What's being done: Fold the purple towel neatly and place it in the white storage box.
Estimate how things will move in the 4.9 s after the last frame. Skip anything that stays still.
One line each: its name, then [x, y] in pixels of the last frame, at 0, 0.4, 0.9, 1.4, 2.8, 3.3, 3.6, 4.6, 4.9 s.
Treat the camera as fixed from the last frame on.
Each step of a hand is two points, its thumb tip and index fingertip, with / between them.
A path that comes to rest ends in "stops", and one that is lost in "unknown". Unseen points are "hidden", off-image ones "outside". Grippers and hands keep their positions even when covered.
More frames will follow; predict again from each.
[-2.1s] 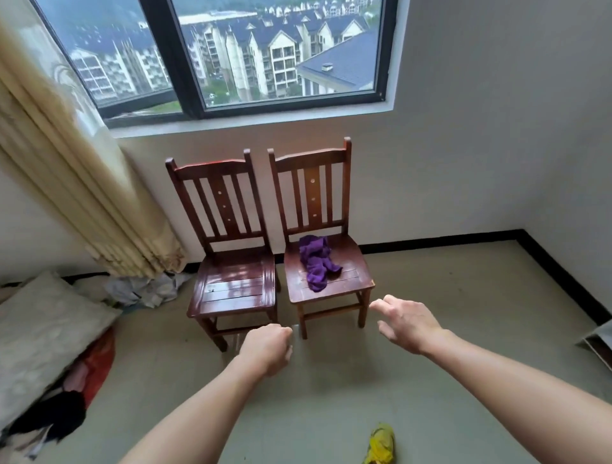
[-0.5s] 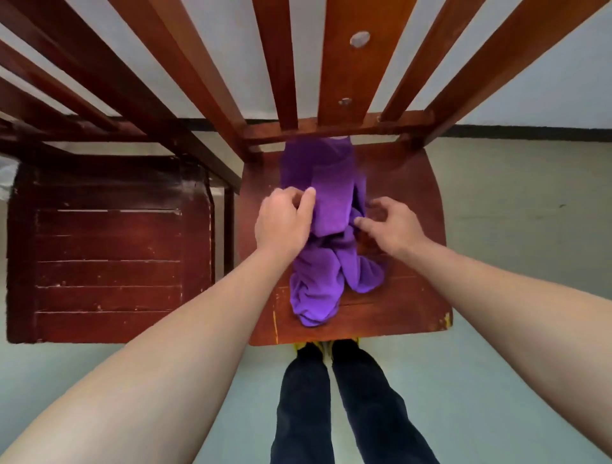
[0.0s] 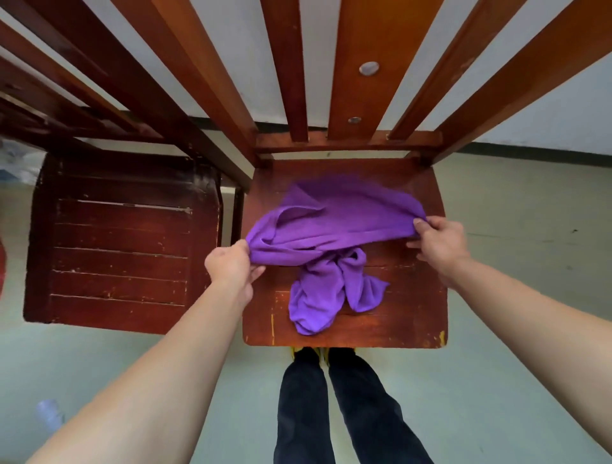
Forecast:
purple towel: [330, 239] [338, 243] [306, 252] [321, 247] [328, 265] [270, 272] [214, 250] [188, 240] [184, 246]
left hand: [247, 247]/[246, 247] [314, 220]/[285, 198] [199, 257]/[195, 247] [211, 270]/[195, 262] [258, 265]/[258, 246] [108, 299]/[92, 298] [63, 218]/[38, 213] [37, 282]/[26, 282] [58, 268]/[42, 249]
right hand: [416, 222]/[411, 228] [371, 240]/[381, 249] [388, 251]/[397, 259] [380, 266]/[382, 226] [364, 273]/[373, 270] [332, 263]/[340, 257] [293, 243]/[290, 237] [172, 286]/[174, 282] [196, 303]/[201, 296]

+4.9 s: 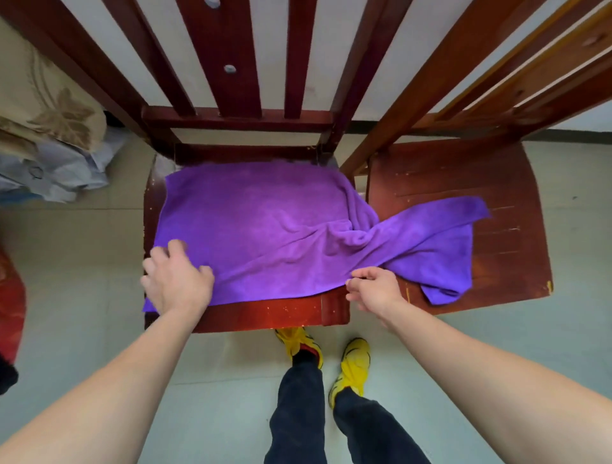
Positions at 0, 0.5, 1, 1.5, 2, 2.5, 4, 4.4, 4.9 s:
purple towel: [311, 234] [309, 236] [371, 225] [349, 238] [353, 239] [392, 255] [362, 232] [349, 226] [330, 220]
left hand: [202, 269]/[181, 251] [391, 239]/[390, 227] [411, 234]/[414, 230] [400, 280]/[396, 278] [407, 282]/[402, 281] [421, 206]/[417, 194] [245, 197]/[239, 189] [192, 184]/[170, 169] [188, 160]/[180, 144]
right hand: [347, 285]/[350, 278] [483, 210]/[493, 216] [520, 192]/[523, 184] [490, 223]/[488, 248] [521, 237]/[516, 229] [490, 208]/[496, 211] [375, 233]/[364, 211] [291, 253]/[275, 223] [284, 264]/[265, 227]

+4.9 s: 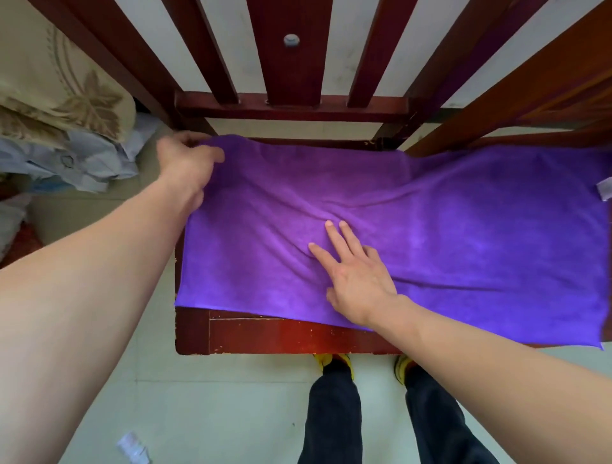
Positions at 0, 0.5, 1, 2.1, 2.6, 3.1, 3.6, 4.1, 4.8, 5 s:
purple towel: [392, 234] [393, 245] [385, 250] [394, 254] [418, 248] [437, 252] [522, 290] [360, 320] [270, 273] [273, 267]
left hand: [225, 157]/[216, 137] [209, 283]/[198, 288] [197, 225]/[181, 239] [388, 306]/[396, 303] [602, 322]/[579, 315] [587, 344]/[584, 328] [601, 414]/outside [370, 452]/outside [172, 360]/[173, 363] [177, 340]/[182, 345]
right hand: [331, 282]/[311, 237] [332, 320]/[312, 282] [282, 350]/[268, 333] [550, 269]/[550, 259] [594, 162]/[600, 154] [600, 156]/outside outside [496, 48]/[553, 88] [189, 127]/[207, 131] [180, 142]/[194, 143]

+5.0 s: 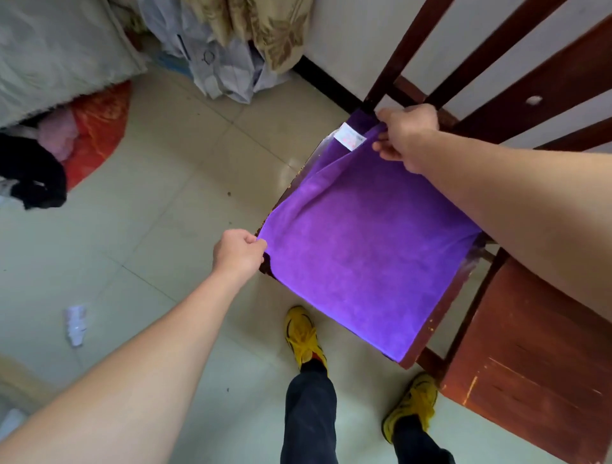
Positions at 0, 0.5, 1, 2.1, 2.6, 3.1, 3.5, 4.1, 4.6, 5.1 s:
purple towel: [368, 239] [359, 231] [357, 222] [496, 326] outside outside [546, 193] [355, 286] [366, 270] [373, 249]
left hand: [256, 246]/[259, 252] [261, 259]/[247, 265] [391, 331]/[381, 346] [260, 278]/[238, 311] unknown
right hand: [380, 109]/[392, 117] [411, 174]/[415, 178] [473, 221]/[480, 207] outside outside outside outside [439, 415]/[429, 410] [472, 349]/[472, 350] [495, 271]/[493, 269]

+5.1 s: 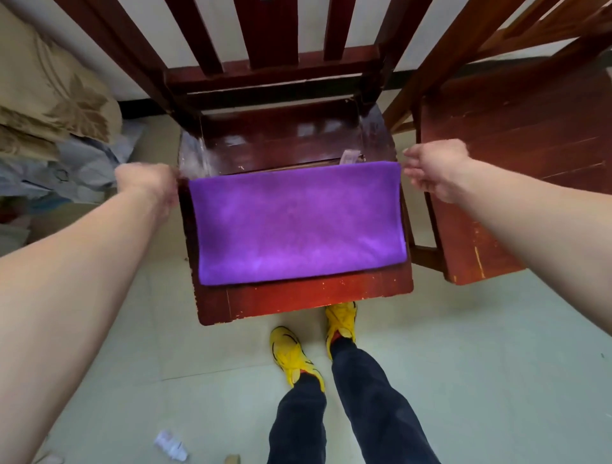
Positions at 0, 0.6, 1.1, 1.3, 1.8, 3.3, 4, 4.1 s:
purple towel: [298, 223] [298, 223] [298, 223] [303, 223] [327, 227] [291, 236] [317, 223] [310, 233]
left hand: [170, 173]/[173, 174] [246, 246]/[249, 239] [276, 257]/[274, 223] [282, 259]/[283, 201] [240, 238]/[238, 219] [271, 284]/[253, 205] [262, 173]/[275, 202] [268, 165]/[276, 193]
right hand: [411, 152]/[406, 153] [382, 200]/[380, 198] [381, 212]/[401, 215] [366, 224]/[385, 223] [367, 210]/[375, 171] [336, 274]/[333, 278] [354, 236]/[353, 214] [354, 250]/[343, 228]

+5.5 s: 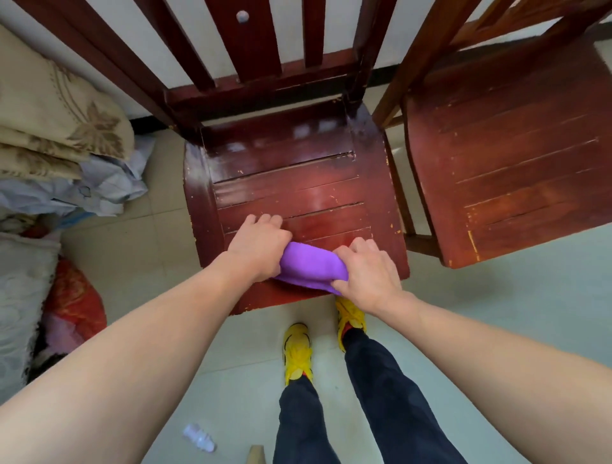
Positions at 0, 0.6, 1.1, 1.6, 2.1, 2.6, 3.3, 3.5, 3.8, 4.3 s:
purple towel: [312, 265] outside outside hidden hidden hidden hidden hidden hidden hidden
left hand: [277, 264]/[284, 239] outside/[356, 459] outside unknown
right hand: [332, 277]/[337, 252] outside unknown

